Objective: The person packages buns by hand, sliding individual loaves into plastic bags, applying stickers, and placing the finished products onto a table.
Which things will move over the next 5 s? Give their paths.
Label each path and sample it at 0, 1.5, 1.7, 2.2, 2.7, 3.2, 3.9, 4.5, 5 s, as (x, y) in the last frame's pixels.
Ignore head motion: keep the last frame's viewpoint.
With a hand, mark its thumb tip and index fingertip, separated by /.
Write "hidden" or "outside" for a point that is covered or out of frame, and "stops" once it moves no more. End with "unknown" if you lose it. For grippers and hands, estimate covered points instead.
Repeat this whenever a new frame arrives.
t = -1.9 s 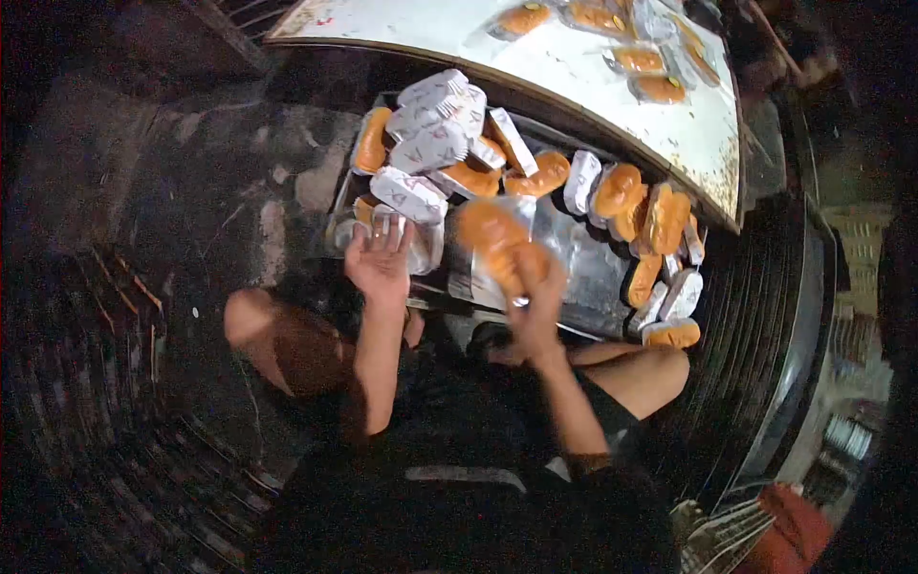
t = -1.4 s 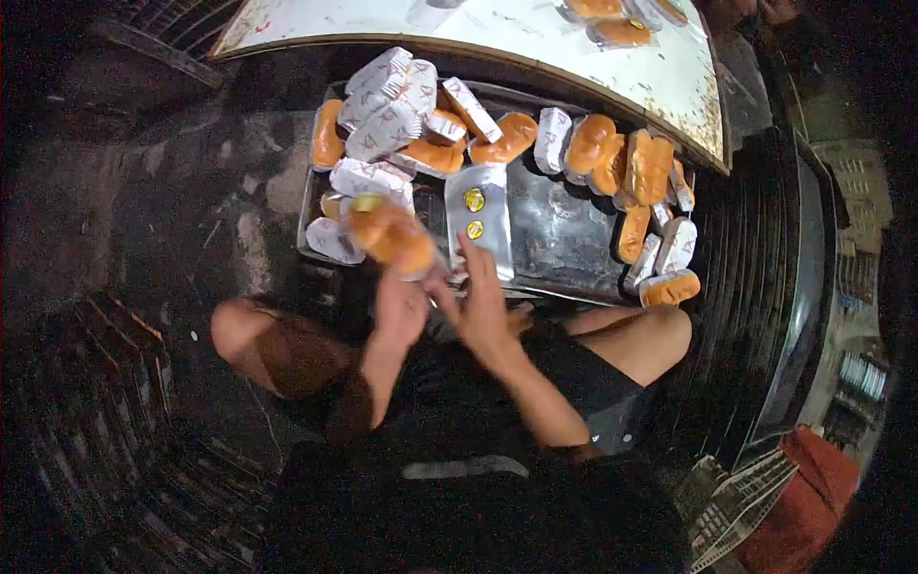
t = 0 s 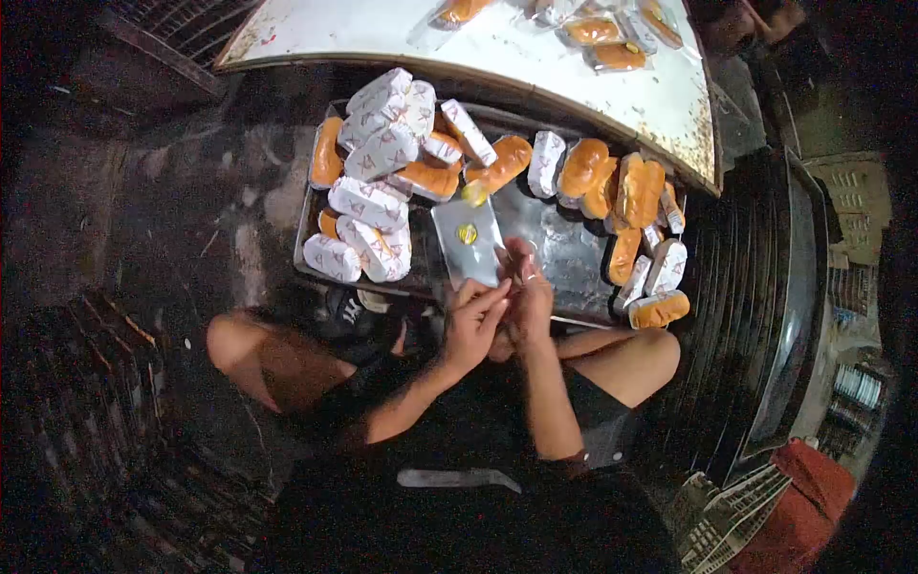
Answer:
bun in paper liner: (498, 165) (401, 256) (422, 226) hidden hidden hidden hidden hidden hidden
bun in paper liner: (426, 178) (426, 178) (426, 178) (426, 178) (426, 178) (426, 178) (426, 178) (409, 243) (437, 234)
stack of clear plastic bags: (469, 244) (469, 244) (469, 244) (469, 236) (514, 204) (490, 224) stops
clear plastic bag with sticker: (483, 232) (392, 233) (425, 235) hidden hidden hidden hidden hidden hidden
clear plastic bag with sticker: hidden hidden hidden hidden hidden (469, 253) (380, 239) (331, 234) (439, 239)
left hand: (499, 306)/(503, 283) (387, 265)/(406, 253) (437, 285)/(441, 268) (463, 263)/(429, 257) (489, 233)/(466, 206) (472, 307)/(470, 300) (403, 263)/(406, 247) (351, 243)/(354, 213) (452, 277)/(465, 276)
right hand: (534, 259)/(519, 244) (422, 292)/(451, 242) (456, 264)/(461, 237) (489, 266)/(513, 256) (514, 241)/(535, 219) (497, 317)/(507, 300) (445, 261)/(425, 249) (439, 285)/(431, 252) (478, 250)/(476, 244)

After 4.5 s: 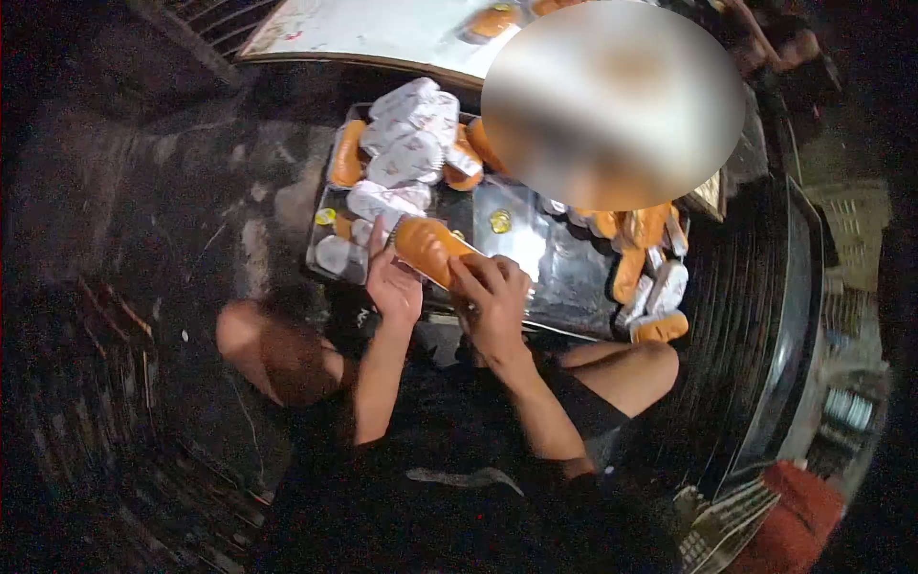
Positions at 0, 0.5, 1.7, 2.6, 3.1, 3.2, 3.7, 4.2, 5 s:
bun in paper liner: (436, 251) (458, 245) hidden hidden hidden hidden hidden hidden hidden
bun in paper liner: (389, 199) (389, 199) (383, 206) (486, 251) hidden hidden hidden hidden hidden
bun in paper liner: (381, 251) (381, 251) (381, 251) (381, 251) (381, 251) (381, 251) (381, 251) (410, 257) (531, 106)
clear plastic bag with sticker: (356, 237) (461, 250) hidden hidden hidden hidden hidden hidden hidden
clear plastic bag with sticker: hidden hidden (304, 255) (483, 251) hidden hidden hidden hidden hidden
clear plastic bag with sticker: hidden hidden hidden hidden (469, 279) (470, 277) (338, 261) (334, 251) (505, 96)
left hand: (377, 247)/(379, 218) (473, 287)/(483, 286) (318, 255)/(326, 244) (493, 303)/(487, 289) (484, 311)/(486, 305) (487, 309)/(491, 300) (345, 274)/(354, 259) (324, 249)/(334, 230) (502, 306)/(501, 282)
right hand: (463, 295)/(460, 262) (499, 262)/(496, 257) (406, 223)/(434, 198) (519, 236)/(520, 229) (488, 326)/(493, 325) (503, 311)/(503, 304) (410, 287)/(402, 281) (443, 294)/(449, 289) (557, 194)/(564, 186)

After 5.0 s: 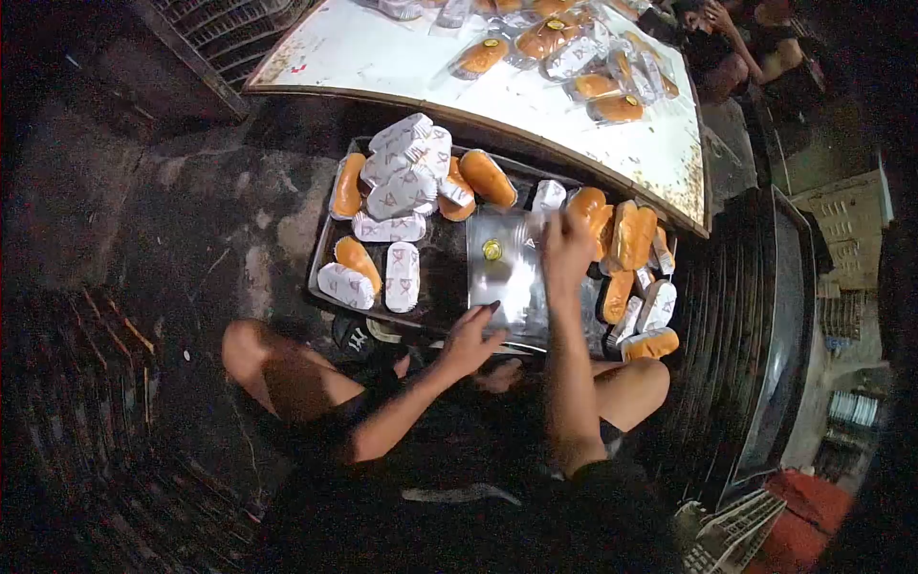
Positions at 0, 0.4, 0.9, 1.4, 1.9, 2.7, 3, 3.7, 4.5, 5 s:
bun in paper liner: (519, 131) (567, 75) stops
bun in paper liner: (456, 189) (456, 189) (456, 189) (438, 218) (433, 301) (422, 295) (428, 277) hidden hidden hidden
bun in paper liner: (402, 191) (402, 191) (402, 191) (402, 191) (402, 191) (402, 191) (402, 191) (402, 191) (391, 212) (437, 303)
clear plastic bag with sticker: (487, 133) (564, 77) stops
clear plastic bag with sticker: hidden (473, 300) (451, 238) (320, 267) (363, 258) (420, 284) (428, 279) hidden hidden hidden
clear plastic bag with sticker: hidden hidden hidden hidden hidden hidden hidden (468, 300) (289, 262) (390, 248)
left hand: (492, 327)/(491, 304) (467, 336)/(469, 323) (429, 283)/(421, 262) (309, 265)/(314, 256) (376, 258)/(394, 246) (395, 270)/(423, 270) (439, 307)/(448, 299) (472, 333)/(474, 323) (307, 270)/(309, 255) (395, 274)/(393, 249)
right hand: (539, 218)/(545, 211) (473, 350)/(480, 351) (469, 270)/(452, 259) (457, 240)/(461, 216) (445, 355)/(437, 345) (431, 356)/(423, 338) (463, 316)/(470, 296) (478, 341)/(483, 328) (411, 234)/(406, 212) (439, 308)/(458, 272)

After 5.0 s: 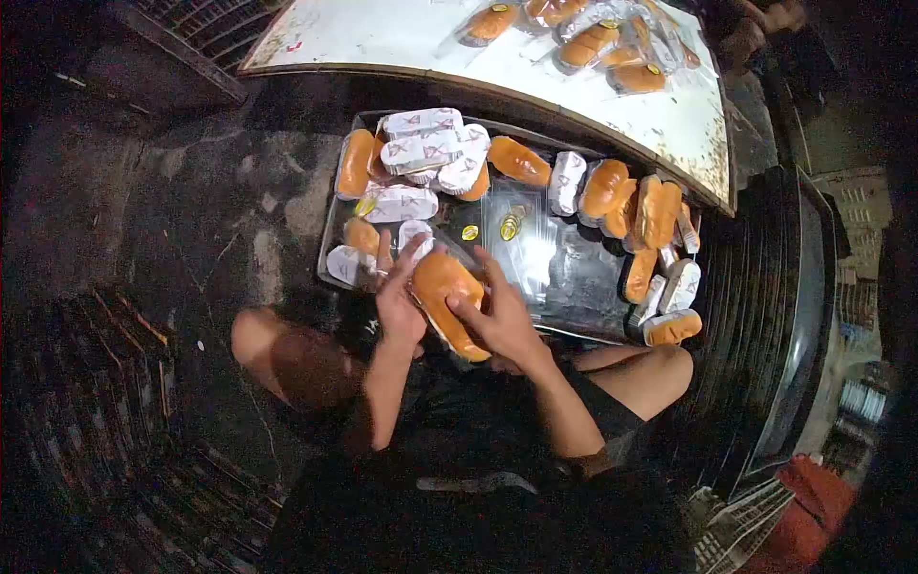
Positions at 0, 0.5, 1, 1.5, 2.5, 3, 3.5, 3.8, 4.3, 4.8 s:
bun in paper liner: (450, 301) (474, 251) (623, 83) (623, 83) (623, 83) (623, 83) (623, 83) hidden hidden hidden
bun in paper liner: (415, 238) (415, 238) (415, 238) (415, 238) (458, 275) (451, 259) (588, 83) stops
bun in paper liner: (397, 204) (397, 204) (397, 204) (397, 204) (397, 204) (397, 204) (397, 204) (397, 204) (402, 216) (439, 291)
clear plastic bag with sticker: (397, 238) (476, 255) (619, 82) (619, 82) (619, 82) (619, 82) (619, 82) hidden hidden hidden
clear plastic bag with sticker: hidden hidden (471, 285) (424, 256) (342, 256) (446, 249) (585, 82) stops
clear plastic bag with sticker: hidden hidden hidden hidden hidden hidden hidden (493, 276) (317, 269) (394, 241)
left hand: (405, 263)/(402, 235) (494, 302)/(487, 284) (489, 318)/(490, 312) (431, 280)/(434, 266) (343, 260)/(356, 242) (464, 274)/(475, 268) (482, 318)/(481, 314) (490, 303)/(490, 298) (319, 274)/(321, 258) (396, 259)/(397, 237)
right hand: (454, 299)/(474, 258) (509, 267)/(512, 253) (491, 333)/(495, 321) (469, 278)/(448, 266) (466, 265)/(467, 246) (481, 297)/(498, 263) (499, 300)/(502, 293) (500, 304)/(494, 302) (392, 216)/(405, 219) (451, 295)/(466, 244)

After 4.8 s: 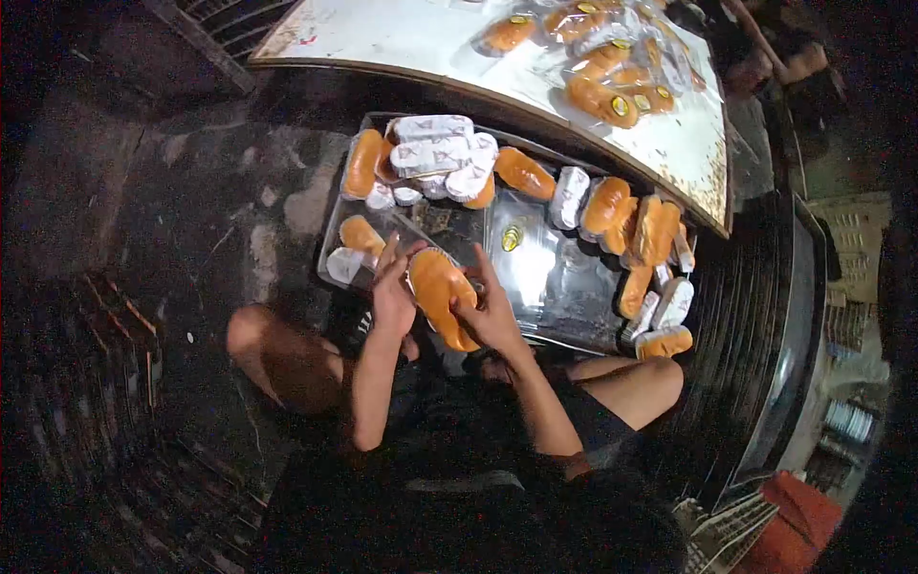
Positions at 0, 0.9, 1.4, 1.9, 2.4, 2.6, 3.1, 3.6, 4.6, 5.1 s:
bun in paper liner: (473, 166) (473, 166) (473, 166) (482, 159) (471, 280) (480, 281) (440, 301) (633, 130) hidden hidden
bun in paper liner: (430, 155) (430, 155) (430, 155) (430, 155) (427, 283) (447, 266) (447, 266) (447, 266) (447, 266) (439, 261)
clear plastic bag with sticker: hidden (484, 282) (478, 230) (334, 265) (356, 263) (339, 269) (415, 275) (626, 138) hidden hidden
clear plastic bag with sticker: hidden hidden hidden hidden hidden hidden hidden hidden (461, 292) (302, 292)
left hand: (404, 263)/(405, 241) (482, 324)/(481, 322) (468, 292)/(472, 278) (354, 274)/(349, 256) (364, 269)/(353, 248) (336, 267)/(335, 250) (414, 302)/(423, 277) (475, 326)/(475, 311) (498, 354)/(497, 346) (329, 296)/(332, 280)
right hand: (456, 302)/(474, 252) (488, 330)/(489, 320) (505, 264)/(488, 247) (475, 181)/(488, 147) (489, 292)/(489, 274) (508, 284)/(507, 270) (460, 335)/(475, 301) (578, 192)/(584, 180) (503, 331)/(497, 318) (445, 271)/(430, 250)

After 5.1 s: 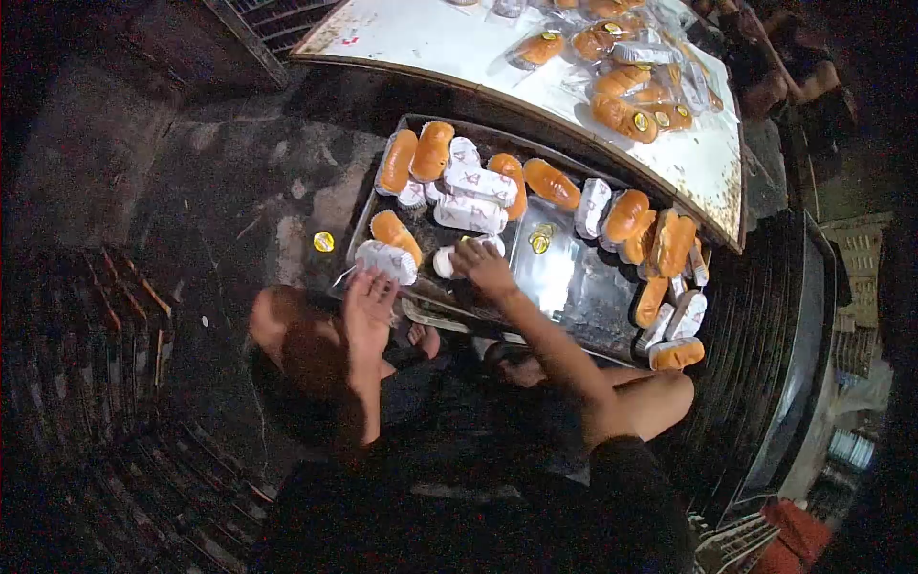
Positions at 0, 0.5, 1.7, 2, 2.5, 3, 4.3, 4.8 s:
bun in paper liner: (468, 257) (524, 252) (626, 74) hidden hidden hidden hidden hidden
bun in paper liner: (470, 214) (470, 214) (470, 214) (470, 214) (470, 214) (470, 214) (473, 212) (466, 324)
clear plastic bag with sticker: (344, 260) (376, 254) (622, 76) hidden hidden hidden hidden hidden
clear plastic bag with sticker: hidden hidden hidden hidden (562, 270) (513, 277) (357, 241) (419, 238)
left hand: (361, 278)/(365, 264) (389, 270)/(387, 252) (521, 336)/(523, 301) (530, 305)/(532, 274) (551, 316)/(562, 299) (536, 336)/(526, 317) (356, 263)/(373, 237) (424, 269)/(439, 244)
right hand: (472, 268)/(459, 246) (522, 280)/(534, 255) (590, 198)/(607, 169) (545, 338)/(553, 323) (532, 316)/(541, 296) (553, 356)/(556, 341) (469, 216)/(464, 198) (482, 313)/(470, 308)

